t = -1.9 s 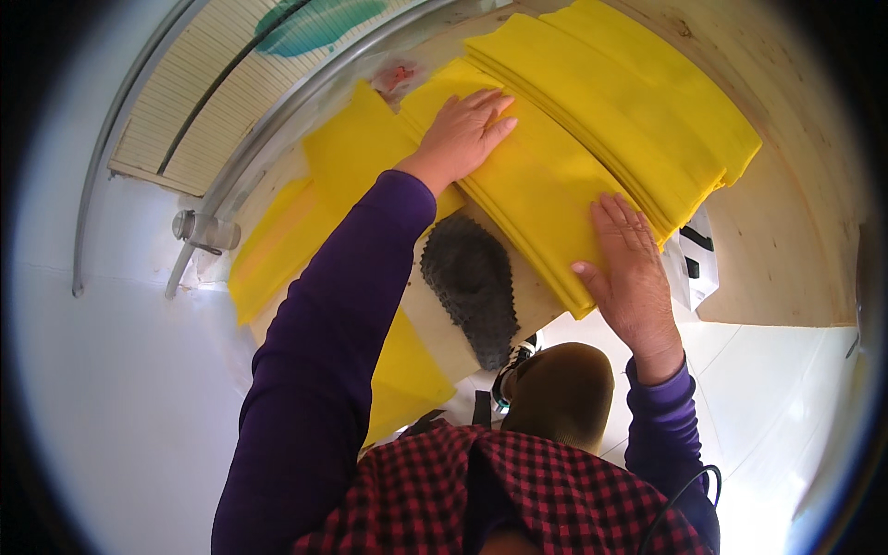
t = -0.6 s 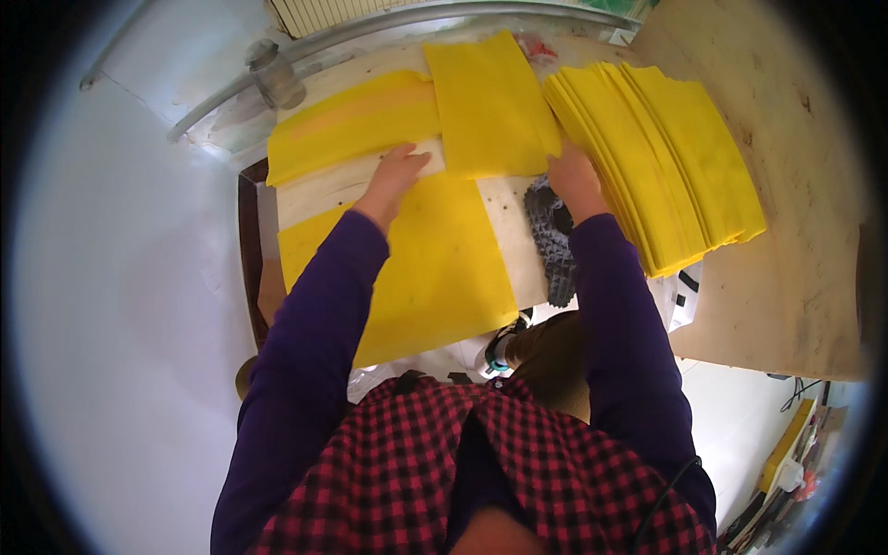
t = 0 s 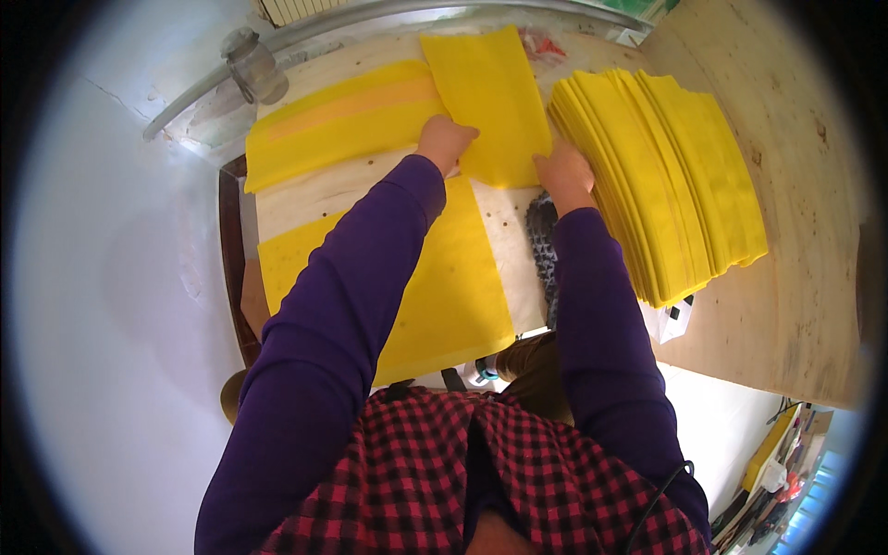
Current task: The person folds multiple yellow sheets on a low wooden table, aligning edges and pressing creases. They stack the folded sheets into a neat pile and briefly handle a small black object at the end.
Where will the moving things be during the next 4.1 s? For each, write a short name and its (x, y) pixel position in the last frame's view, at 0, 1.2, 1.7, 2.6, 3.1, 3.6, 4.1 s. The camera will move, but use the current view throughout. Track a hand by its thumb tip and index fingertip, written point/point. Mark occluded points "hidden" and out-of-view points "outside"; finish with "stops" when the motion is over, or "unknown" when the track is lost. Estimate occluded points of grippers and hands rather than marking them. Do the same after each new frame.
stack of yellow sheets: (488, 105) (342, 290) (380, 302) (372, 298) (372, 293) stops
left hand: (475, 134)/(467, 141) (425, 345)/(420, 328) (452, 327)/(452, 317) (454, 323)/(454, 315) (453, 326)/(455, 317) (450, 321)/(454, 311) (446, 319)/(451, 309)
right hand: (537, 157)/(556, 145) (457, 212)/(446, 194) (455, 224)/(447, 210) (437, 258)/(411, 244) (422, 149)/(419, 114) (519, 286)/(520, 279) (487, 291)/(482, 298)

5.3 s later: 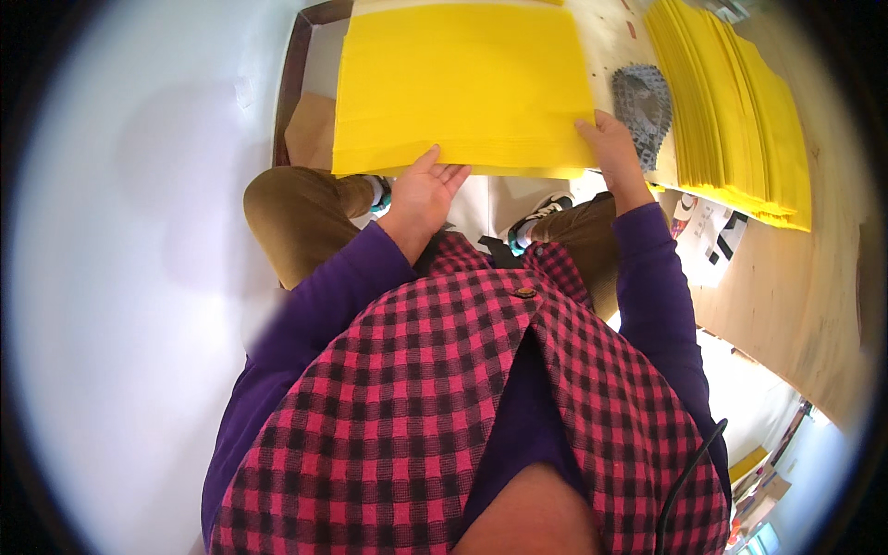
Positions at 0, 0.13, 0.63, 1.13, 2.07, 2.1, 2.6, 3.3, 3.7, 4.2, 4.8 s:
left hand: (434, 147)/(443, 142) (430, 146)/(439, 142) (416, 144)/(421, 136) (425, 154)/(430, 146) (313, 137)/(307, 129) (314, 134)/(311, 126) (339, 115)/(346, 104) (341, 143)/(344, 142) (341, 155)/(337, 153) (329, 138)/(327, 126) (325, 131)/(334, 130)
right hand: (577, 120)/(570, 120) (575, 125)/(570, 127) (565, 132)/(559, 130) (569, 135)/(565, 131) (599, 123)/(606, 113) (599, 120)/(604, 110) (598, 106)/(594, 98) (612, 165)/(602, 164) (587, 169)/(583, 171) (590, 152)/(591, 138) (594, 141)/(582, 139)

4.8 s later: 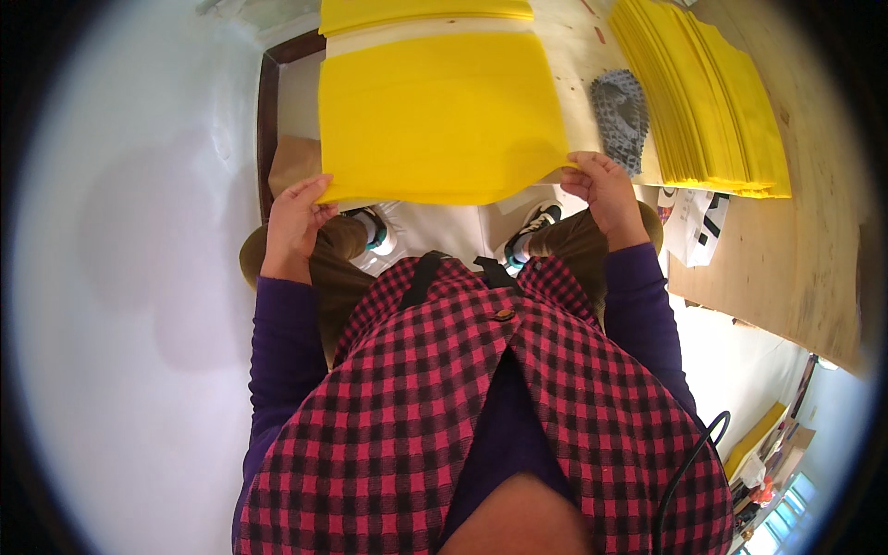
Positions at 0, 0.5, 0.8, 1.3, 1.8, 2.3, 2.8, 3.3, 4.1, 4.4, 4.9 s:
stack of yellow sheets: (441, 118) (436, 97) (435, 96) (437, 94) (437, 94) (437, 94) (437, 94) (437, 94) (431, 93) stops
left hand: (318, 178)/(326, 176) (301, 135)/(316, 135) (371, 157)/(360, 123) (461, 178)/(458, 133) (453, 175)/(453, 131) (370, 164)/(346, 127) (437, 155)/(418, 116) unknown
right hand: (581, 155)/(570, 154) (573, 99)/(557, 101) (568, 103)/(558, 100) (472, 170)/(480, 121) (453, 173)/(468, 121) unknown

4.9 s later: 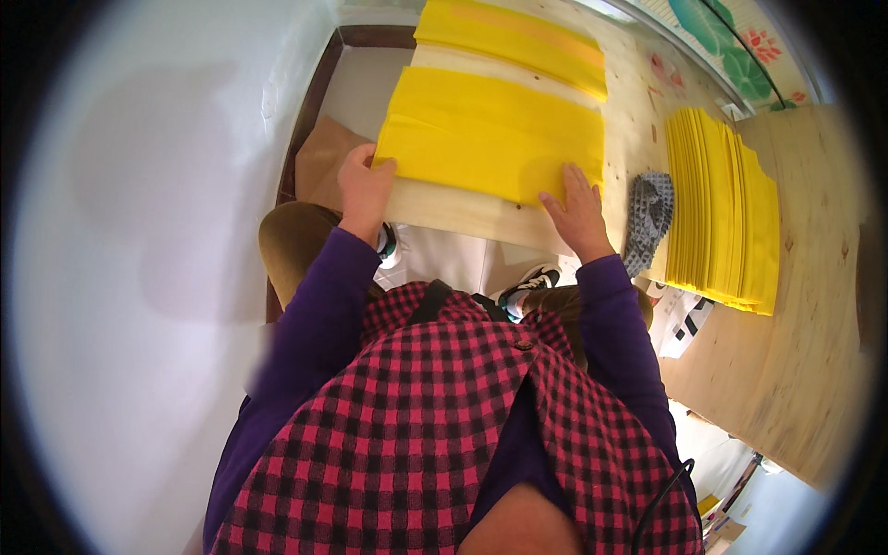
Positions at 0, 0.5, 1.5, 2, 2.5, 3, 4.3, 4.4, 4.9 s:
stack of yellow sheets: (494, 135) (489, 135) (487, 146) (493, 140) (491, 168) stops
left hand: (388, 161)/(381, 150) (385, 156)/(380, 149) (411, 99)/(407, 96) (403, 93)/(406, 85) (380, 135)/(382, 126) (380, 137)/(382, 130) (481, 169)/(479, 139) (481, 171)/(480, 141) (494, 164)/(491, 133)
right hand: (543, 196)/(567, 167) (543, 197)/(561, 169) (579, 140)/(598, 134) (594, 140)/(594, 129) (598, 192)/(595, 185) (606, 167)/(601, 151) (518, 170)/(530, 142) (510, 166)/(523, 137) (502, 163)/(522, 133)

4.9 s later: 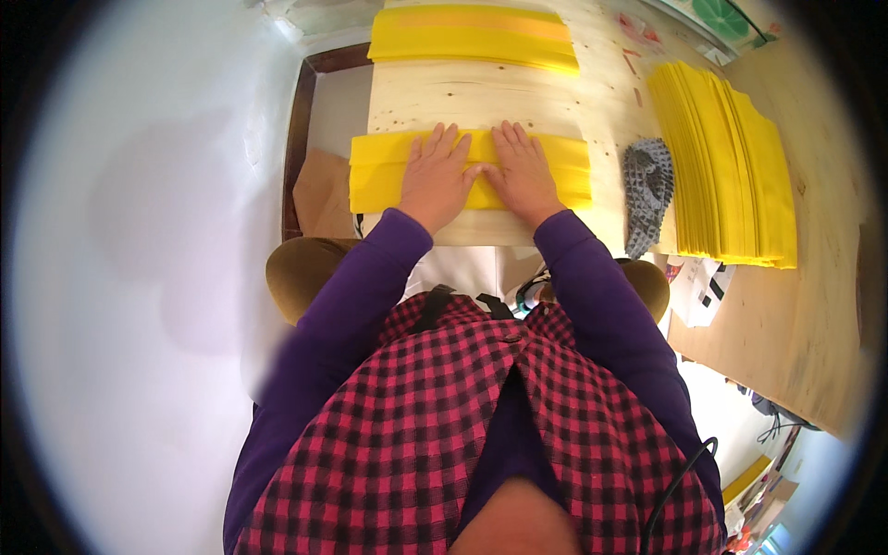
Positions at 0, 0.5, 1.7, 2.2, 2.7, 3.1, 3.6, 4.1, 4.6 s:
stack of yellow sheets: (470, 168) (470, 168) (470, 168) (470, 168) (470, 168) (470, 168) (463, 168) (446, 164) (517, 43)
left hand: (475, 168)/(466, 136) (468, 166)/(459, 129) (477, 171)/(452, 130) (490, 165)/(472, 127) (479, 168)/(466, 127) (435, 157)/(405, 123) (401, 152)/(375, 126) (384, 142)/(323, 121) (495, 39)/(489, 3)
right hand: (484, 164)/(498, 128) (471, 168)/(492, 127) (530, 156)/(561, 128) (534, 159)/(564, 129) (476, 160)/(500, 124) (549, 158)/(580, 131) (487, 140)/(486, 121) (468, 143)/(472, 127) (577, 48)/(572, 26)

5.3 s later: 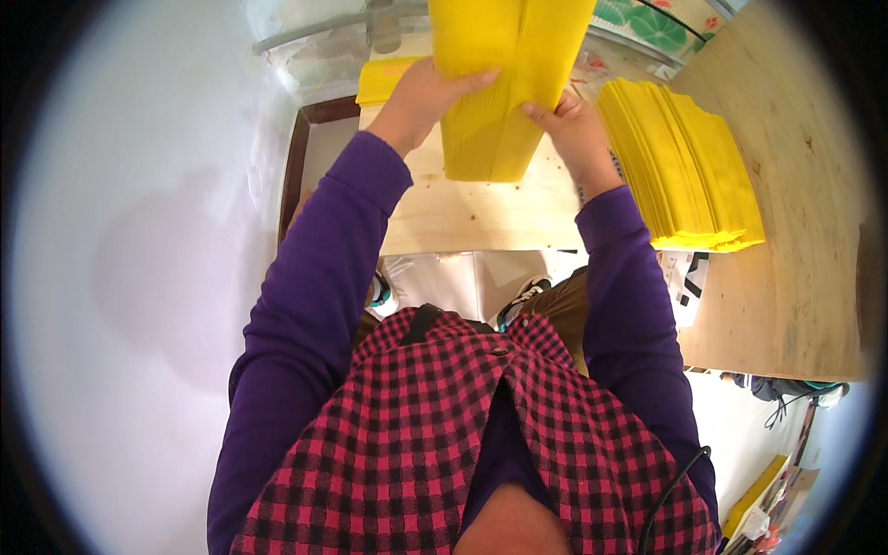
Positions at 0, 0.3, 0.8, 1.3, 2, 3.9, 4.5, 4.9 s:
stack of yellow sheets: (506, 62) (509, 69) (508, 81) (463, 163) (481, 184) (467, 194) stops
left hand: (488, 82)/(488, 70) (488, 94)/(490, 83) (483, 118)/(484, 110) (442, 167)/(447, 165) (428, 190)/(407, 162) (451, 206)/(439, 189) (422, 155)/(416, 137) (428, 146)/(422, 133)
right hand: (520, 112)/(513, 101) (515, 125)/(509, 116) (509, 146)/(505, 137) (482, 184)/(476, 179) (501, 197)/(499, 189) (512, 268)/(519, 256) (508, 88)/(510, 86) (445, 83)/(443, 71)

